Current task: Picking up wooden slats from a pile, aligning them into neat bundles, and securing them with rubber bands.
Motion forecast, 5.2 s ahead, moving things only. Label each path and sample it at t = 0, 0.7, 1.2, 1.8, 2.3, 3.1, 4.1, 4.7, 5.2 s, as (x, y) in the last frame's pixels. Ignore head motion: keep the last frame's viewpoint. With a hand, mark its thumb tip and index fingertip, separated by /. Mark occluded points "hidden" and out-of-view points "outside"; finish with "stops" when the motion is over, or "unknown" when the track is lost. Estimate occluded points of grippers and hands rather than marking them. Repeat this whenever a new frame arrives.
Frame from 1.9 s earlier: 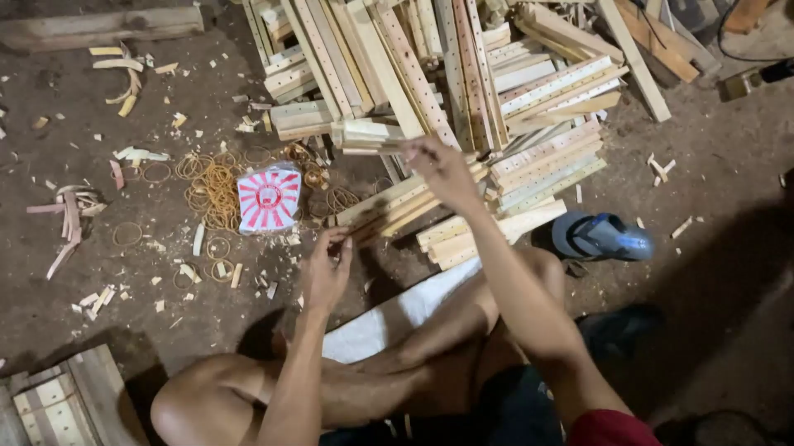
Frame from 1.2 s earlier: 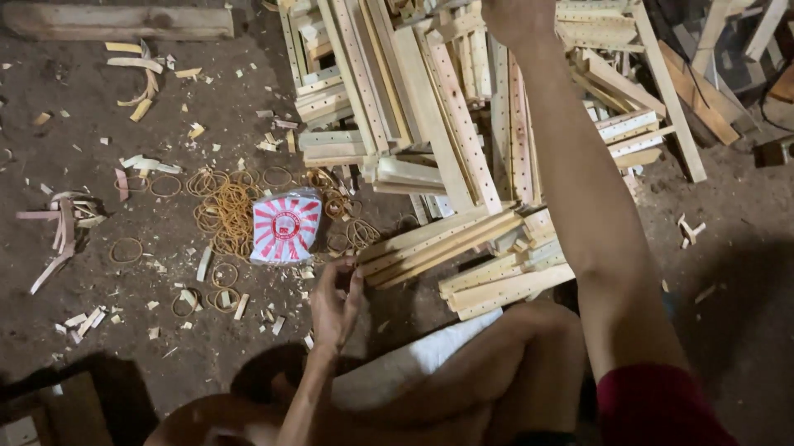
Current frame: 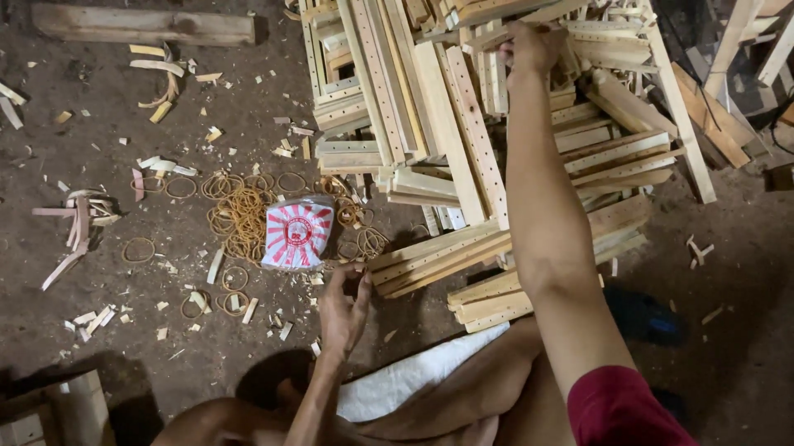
right hand: (512, 18)/(533, 19) outside outside outside (476, 14)/outside (461, 15)/outside outside outside outside

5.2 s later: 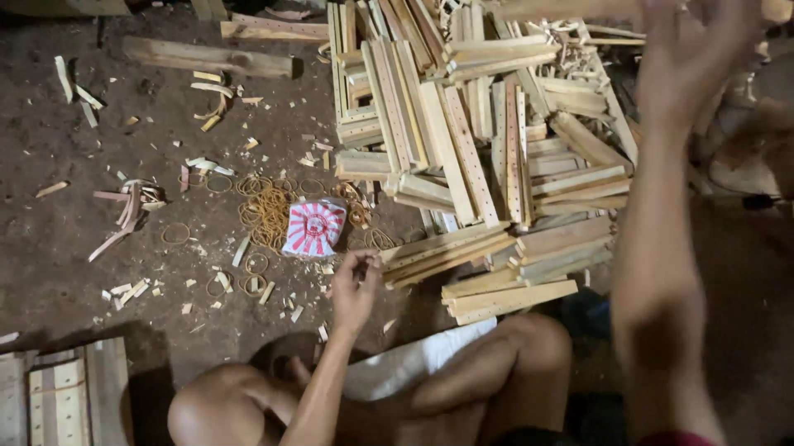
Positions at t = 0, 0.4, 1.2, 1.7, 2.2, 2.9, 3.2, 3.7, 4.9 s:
bundle of drilled wooden slats: (608, 7) (346, 253) (341, 283) (333, 274) (333, 277) (338, 280) (340, 277) (334, 279) (354, 253)
yellowish drilled wooden slats: hidden hidden (515, 73) (513, 59) (517, 67) (521, 66) (519, 68) (517, 56) (361, 239)
left hand: (378, 265)/(379, 255) (293, 264)/(332, 238) (348, 272)/(353, 273) (341, 266)/(347, 268) (344, 268)/(349, 269) (347, 273)/(351, 277) (348, 270)/(355, 280) (348, 274)/(352, 273) (382, 293)/(356, 266)
right hand: (654, 19)/outside (443, 273)/(453, 274) (493, 111)/(495, 82) (508, 53)/(494, 47) (519, 87)/(485, 82) (496, 73)/(492, 75) (490, 80)/(489, 70) (507, 68)/(516, 52) (358, 241)/(355, 228)

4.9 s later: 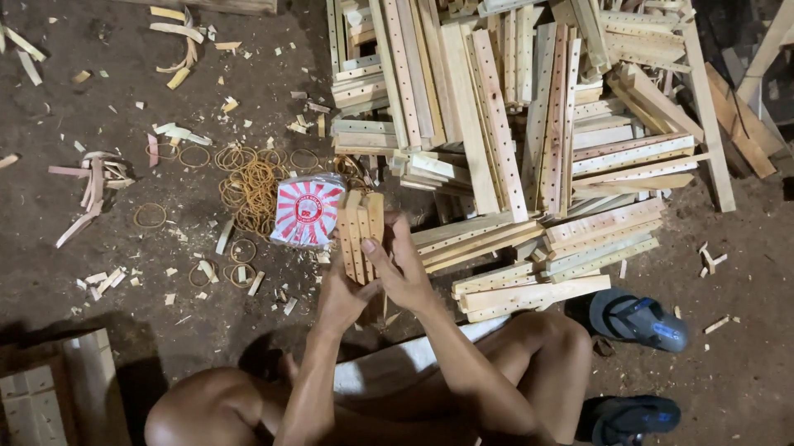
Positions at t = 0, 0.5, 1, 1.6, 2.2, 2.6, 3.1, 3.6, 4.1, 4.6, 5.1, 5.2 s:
bundle of drilled wooden slats: (361, 242) (378, 240) (353, 265) (352, 262) (336, 251) (321, 232) (318, 227) (329, 217) (346, 226) (349, 234) (339, 221) (335, 212)
grey drilled wooden slat: outside outside outside outside (648, 36) (368, 242) (323, 221) (333, 217) (342, 232) (346, 235) (332, 227) (336, 226)
pale drilled wooden slats: outside outside outside outside outside outside outside outside outside outside (520, 50) (465, 149)
left hand: (392, 281)/(364, 248) (384, 295)/(371, 265) (378, 295)/(363, 276) (383, 294)/(358, 269) (362, 264)/(349, 249) (338, 251)/(317, 232) (326, 267)/(326, 223) (371, 271)/(328, 221) (374, 261)/(340, 216) (378, 262)/(344, 213) (370, 259)/(339, 214) (369, 264)/(337, 213)
right hand: (364, 238)/(362, 220) (361, 261)/(371, 225) (520, 72)/(524, 48) (530, 8)/outside (592, 60)/(640, 11) (368, 218)/(364, 195) (312, 225)/(322, 195) (324, 221)/(341, 193) (529, 24)/outside outside unknown

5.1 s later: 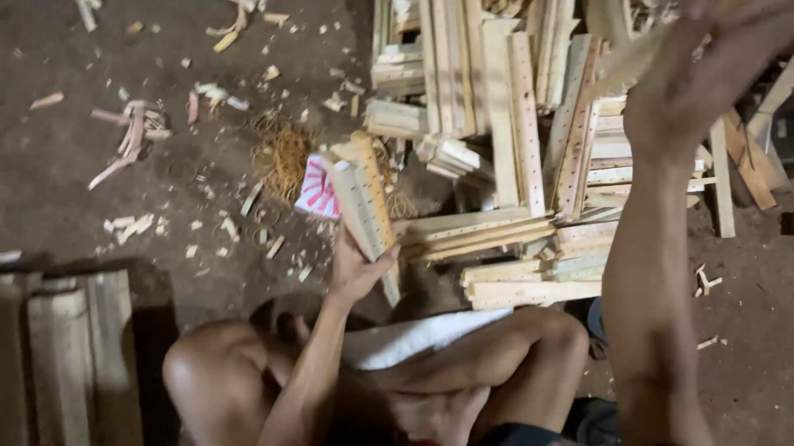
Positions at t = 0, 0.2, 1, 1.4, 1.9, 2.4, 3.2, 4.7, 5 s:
bundle of drilled wooden slats: (366, 211) (364, 202) (399, 244) (400, 243) (404, 261) (383, 266) (390, 268) (431, 268) (411, 272)
pale drilled wooden slats: (596, 76) (585, 138) (426, 242) hidden hidden hidden hidden hidden hidden
left hand: (392, 251)/(366, 204) (391, 257)/(365, 203) (406, 282)/(393, 242) (409, 290)/(393, 254) (395, 262)/(383, 234) (394, 276)/(379, 249) (396, 295)/(376, 240) (431, 300)/(402, 247) (429, 297)/(398, 262)

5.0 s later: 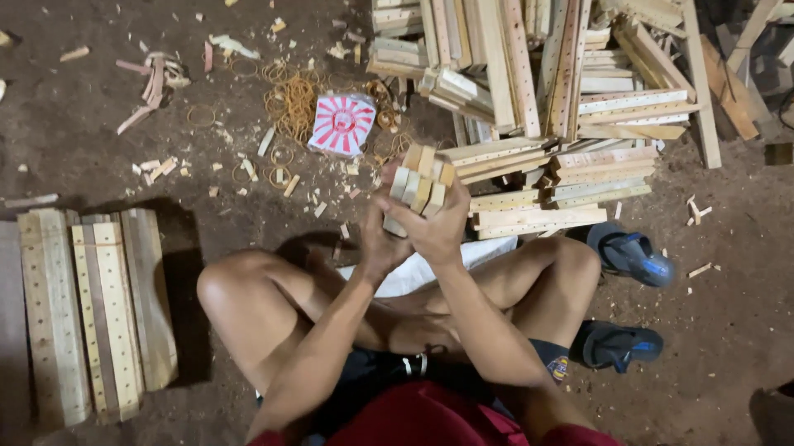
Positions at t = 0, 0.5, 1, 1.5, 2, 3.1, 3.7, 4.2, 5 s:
bundle of drilled wooden slats: (418, 188) (425, 179) (449, 290) (439, 271) (435, 291) (437, 285) (439, 280) (432, 282) (429, 284)
left hand: (435, 221)/(406, 185) (428, 238)/(417, 196) (444, 305)/(452, 248) (440, 293)/(434, 240) (424, 313)/(422, 256) (424, 299)/(424, 250) (438, 289)/(428, 253) (410, 324)/(425, 254) (428, 283)/(417, 253)
right hand: (366, 205)/(401, 163) (389, 182)/(426, 132) (411, 288)/(438, 251) (407, 305)/(432, 235) (414, 320)/(416, 264) (417, 294)/(418, 286) (414, 295)/(420, 279) (400, 321)/(446, 247) (409, 281)/(450, 243)

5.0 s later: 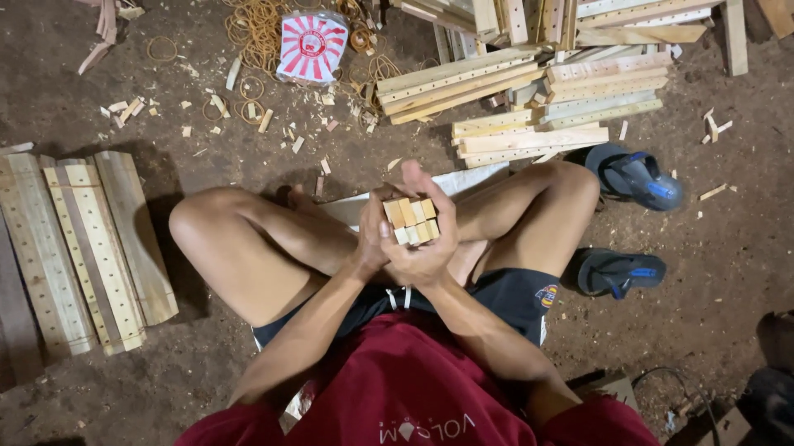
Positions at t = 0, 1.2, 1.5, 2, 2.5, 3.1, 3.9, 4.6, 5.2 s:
bundle of drilled wooden slats: (411, 222) (424, 210) (430, 201) (431, 201) (408, 168) (247, 9) (84, 38) (269, 51) (324, 55)
rubber band: hidden hidden hidden hidden hidden hidden (254, 32) (329, 73) (307, 37)
left hand: (414, 222)/(403, 192) (417, 215)/(424, 181) (406, 206)/(405, 198) (414, 228)/(404, 184) (405, 183)/(382, 136) (282, 71)/(220, 15) (156, 53)/(84, 16) (311, 123)/(273, 49) (356, 117)/(325, 63)
right hand: (382, 217)/(425, 172) (389, 221)/(412, 185) (399, 209)/(416, 187) (395, 210)/(413, 185) (349, 177)/(378, 144) (268, 9)/outside (241, 27)/(242, 22) (339, 57)/(334, 67) (328, 64)/(291, 5)

